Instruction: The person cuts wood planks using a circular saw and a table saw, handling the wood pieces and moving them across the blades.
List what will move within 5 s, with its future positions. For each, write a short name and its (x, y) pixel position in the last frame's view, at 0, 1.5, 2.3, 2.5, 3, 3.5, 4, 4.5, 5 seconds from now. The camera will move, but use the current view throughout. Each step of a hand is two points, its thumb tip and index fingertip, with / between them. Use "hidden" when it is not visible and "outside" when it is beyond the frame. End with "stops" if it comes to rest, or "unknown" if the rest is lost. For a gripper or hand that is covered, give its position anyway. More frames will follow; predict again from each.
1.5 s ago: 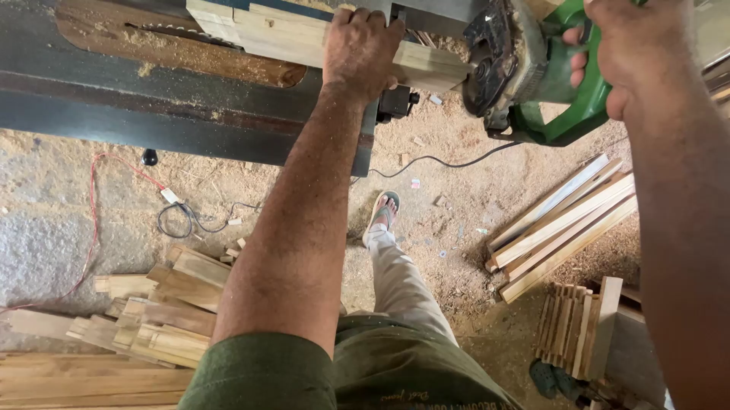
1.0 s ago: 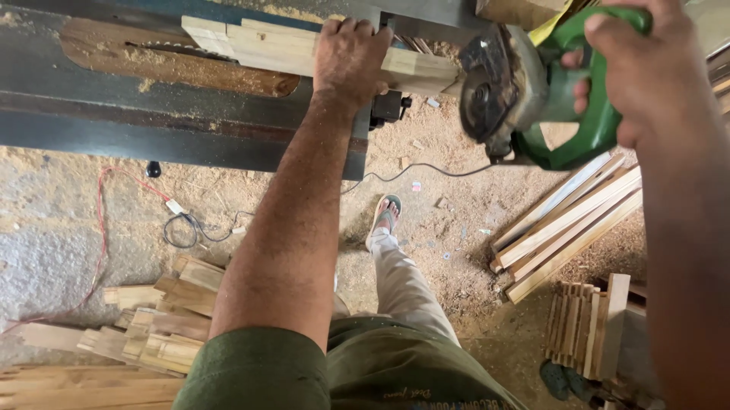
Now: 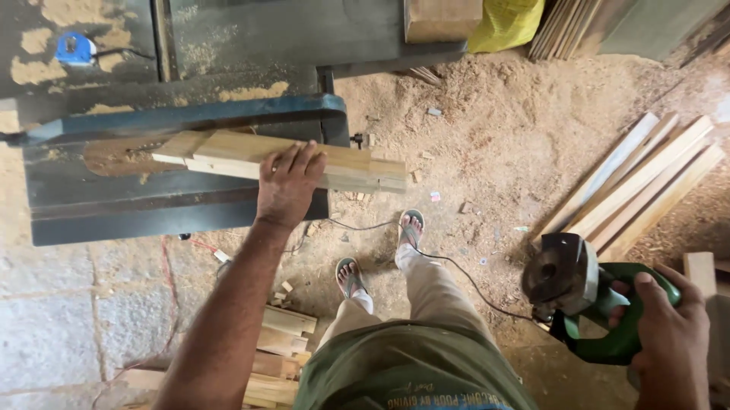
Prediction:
green handheld circular saw: (593, 298) outside outside stops
pale wood plank with tenon ends: (279, 161) (315, 252) (391, 185) (403, 197) (423, 198) (450, 172) (403, 185) (411, 198) (382, 268)
left hand: (313, 169)/(321, 154) (283, 270)/(252, 257) (355, 238)/(374, 249) (323, 266)/(332, 269) (283, 284)/(302, 260) (381, 287)/(365, 275) (361, 287)/(341, 262) (341, 268)/(352, 258) (366, 350)/(372, 350)
right hand: (643, 274)/(659, 266) outside (366, 218)/(379, 182) (374, 230)/(383, 190) (403, 240)/(411, 207) (383, 204)/(358, 222) (378, 242)/(350, 213) (392, 271)/(365, 239) (374, 322)/(389, 320)

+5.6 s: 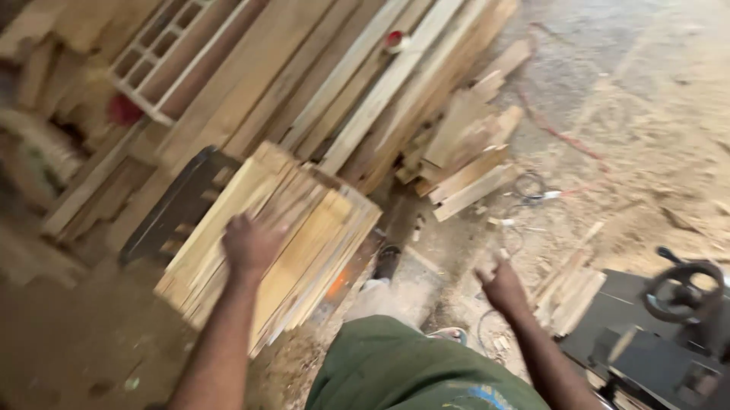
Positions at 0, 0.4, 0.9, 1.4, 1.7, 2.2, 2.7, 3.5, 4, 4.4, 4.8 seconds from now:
tan grained wood plank with tenon ends: (257, 239) (238, 263) (467, 370) outside outside outside outside outside outside outside outside
left hand: (286, 228)/(248, 215) (267, 273)/(234, 241) (434, 394)/(461, 344) outside outside outside outside outside stops
right hand: (474, 267)/(495, 253) (483, 346)/(498, 339) outside outside outside outside unknown

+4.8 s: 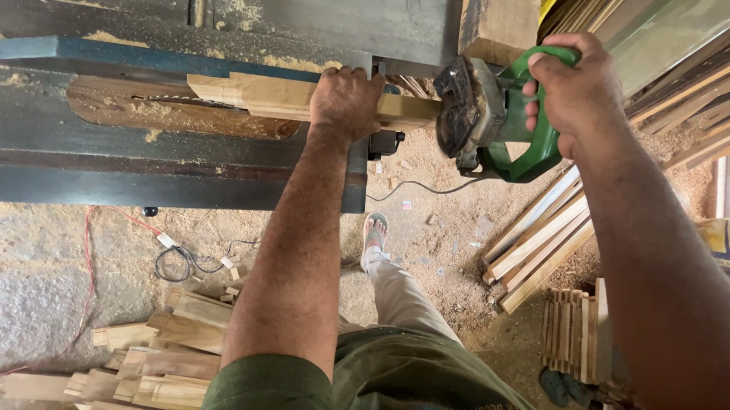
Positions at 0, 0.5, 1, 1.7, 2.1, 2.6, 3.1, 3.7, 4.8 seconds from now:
green handheld circular saw: (504, 116) (506, 115) (546, 202) (568, 279) (575, 285) (561, 262) (570, 263) (555, 266) (518, 164)
tan grained wood plank with tenon ends: (322, 100) (325, 100) (325, 112) (417, 86) (301, 180) (339, 140) (337, 144) (366, 137) (317, 104)
left hand: (383, 129)/(372, 83) (383, 127)/(373, 83) (372, 132)/(368, 85) (413, 112)/(405, 74) (295, 152)/(251, 153) (338, 99)/(278, 109) (354, 170)/(354, 113) (392, 148)/(401, 127) (372, 136)/(359, 84)
right hand: (533, 60)/(545, 47) (536, 57)/(546, 47) (598, 164)/(607, 145) (620, 261)/(627, 251) (622, 266)/(632, 254) (605, 245)/(605, 238) (610, 242)/(596, 239) (607, 250)/(598, 245) (560, 125)/(570, 105)

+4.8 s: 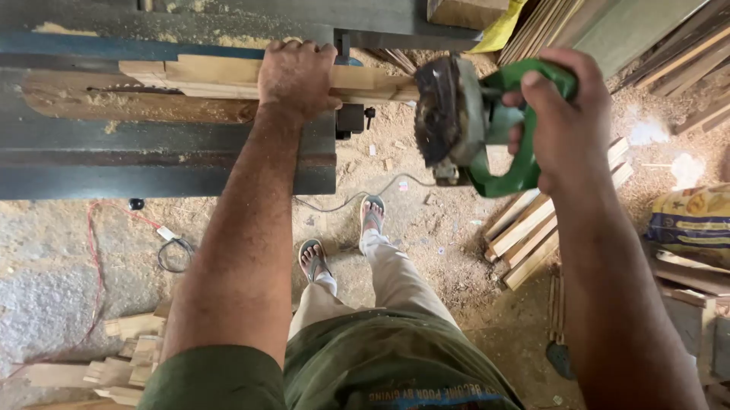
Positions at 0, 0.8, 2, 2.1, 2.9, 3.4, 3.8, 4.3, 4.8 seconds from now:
green handheld circular saw: (488, 125) (447, 93) (438, 80) (441, 78) outside outside outside stops
tan grained wood plank with tenon ends: (279, 79) (269, 69) (267, 72) (269, 70) (270, 90) (277, 88) (275, 112) (393, 165) (444, 192)
left hand: (342, 109)/(323, 53) (337, 102)/(323, 49) (340, 101)/(324, 33) (340, 101)/(325, 41) (330, 112)/(317, 68) (332, 110)/(316, 60) (334, 122)/(322, 86) (347, 162)/(354, 152) (312, 181)/(321, 186)
right hand: (531, 77)/(543, 53) (487, 30)/(496, 15) outside/(471, 26) outside/(470, 20) outside outside (542, 14)/outside (435, 167)/(432, 151) (463, 180)/(458, 159)

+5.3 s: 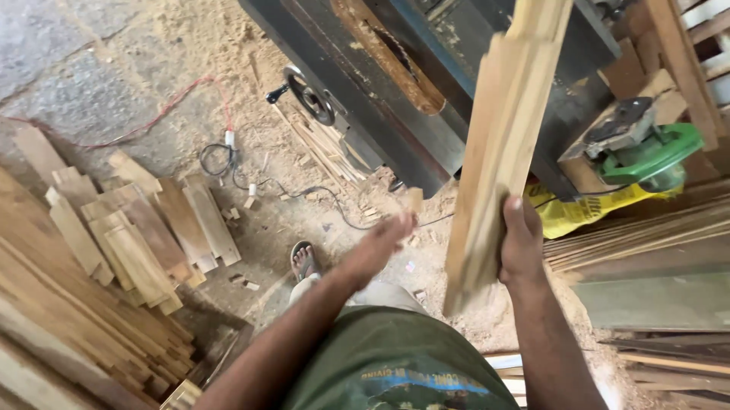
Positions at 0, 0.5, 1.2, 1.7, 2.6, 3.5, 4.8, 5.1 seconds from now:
green handheld circular saw: (639, 148) (639, 148) (639, 148) (639, 148) (639, 148) (639, 148) (639, 148) (670, 159)
tan grained wood plank with tenon ends: (502, 148) (504, 163) (372, 218) (186, 235) (178, 128) stops
yellowish wood plank with tenon ends: hidden hidden outside outside outside hidden (519, 93) (514, 92)
left hand: (407, 224)/(406, 216) (454, 281)/(462, 273) (374, 334)/(366, 307) (192, 292)/(196, 284) outside (248, 350)/(224, 341) (508, 149)/(531, 112) (509, 150)/(526, 120)
right hand: (516, 197)/(494, 192) (536, 177)/(482, 174) (377, 261)/(372, 267) (401, 247)/(404, 249) (355, 303)/(364, 288) (389, 353)/(393, 340) (646, 225)/(666, 225) (722, 142)/(718, 152)

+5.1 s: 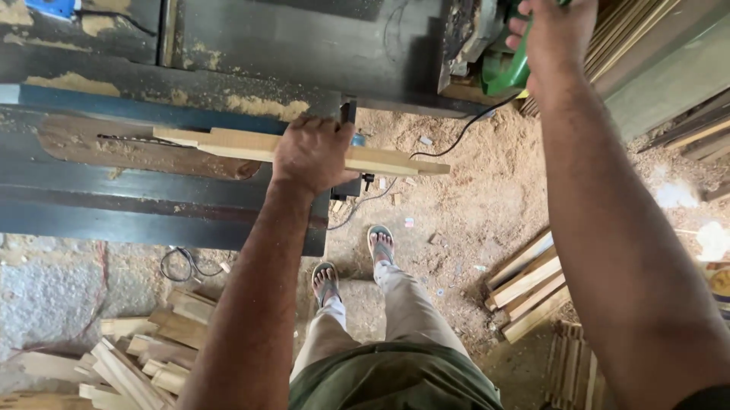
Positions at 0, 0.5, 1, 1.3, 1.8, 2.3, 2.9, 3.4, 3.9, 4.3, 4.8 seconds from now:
green handheld circular saw: (502, 40) (522, 156) (483, 203) (481, 191) (484, 183) (479, 162) (498, 182) (529, 304) (559, 321) (559, 312) (551, 306)
yellowish wood plank with tenon ends: (299, 150) (300, 151) (296, 149) (295, 148) (296, 149) (291, 147) (304, 147) (318, 156) (366, 168) (324, 196) (316, 162)
left hand: (358, 175)/(343, 135) (360, 175)/(347, 132) (369, 174)/(349, 118) (367, 174)/(347, 124) (366, 176)/(347, 126) (364, 172)/(348, 116) (367, 173)/(351, 123) (354, 172)/(347, 132) (349, 142)/(331, 134) (303, 169)/(263, 184) (351, 145)/(285, 113)
right hand: outside (574, 117)/(592, 93) (516, 174)/(529, 156) (511, 149)/(523, 135) (510, 139)/(524, 123) (507, 116)/(516, 111) (534, 139)/(544, 129) (585, 289)/(593, 274) (614, 308)/(631, 296) (612, 298)/(627, 286) (604, 292)/(620, 276)

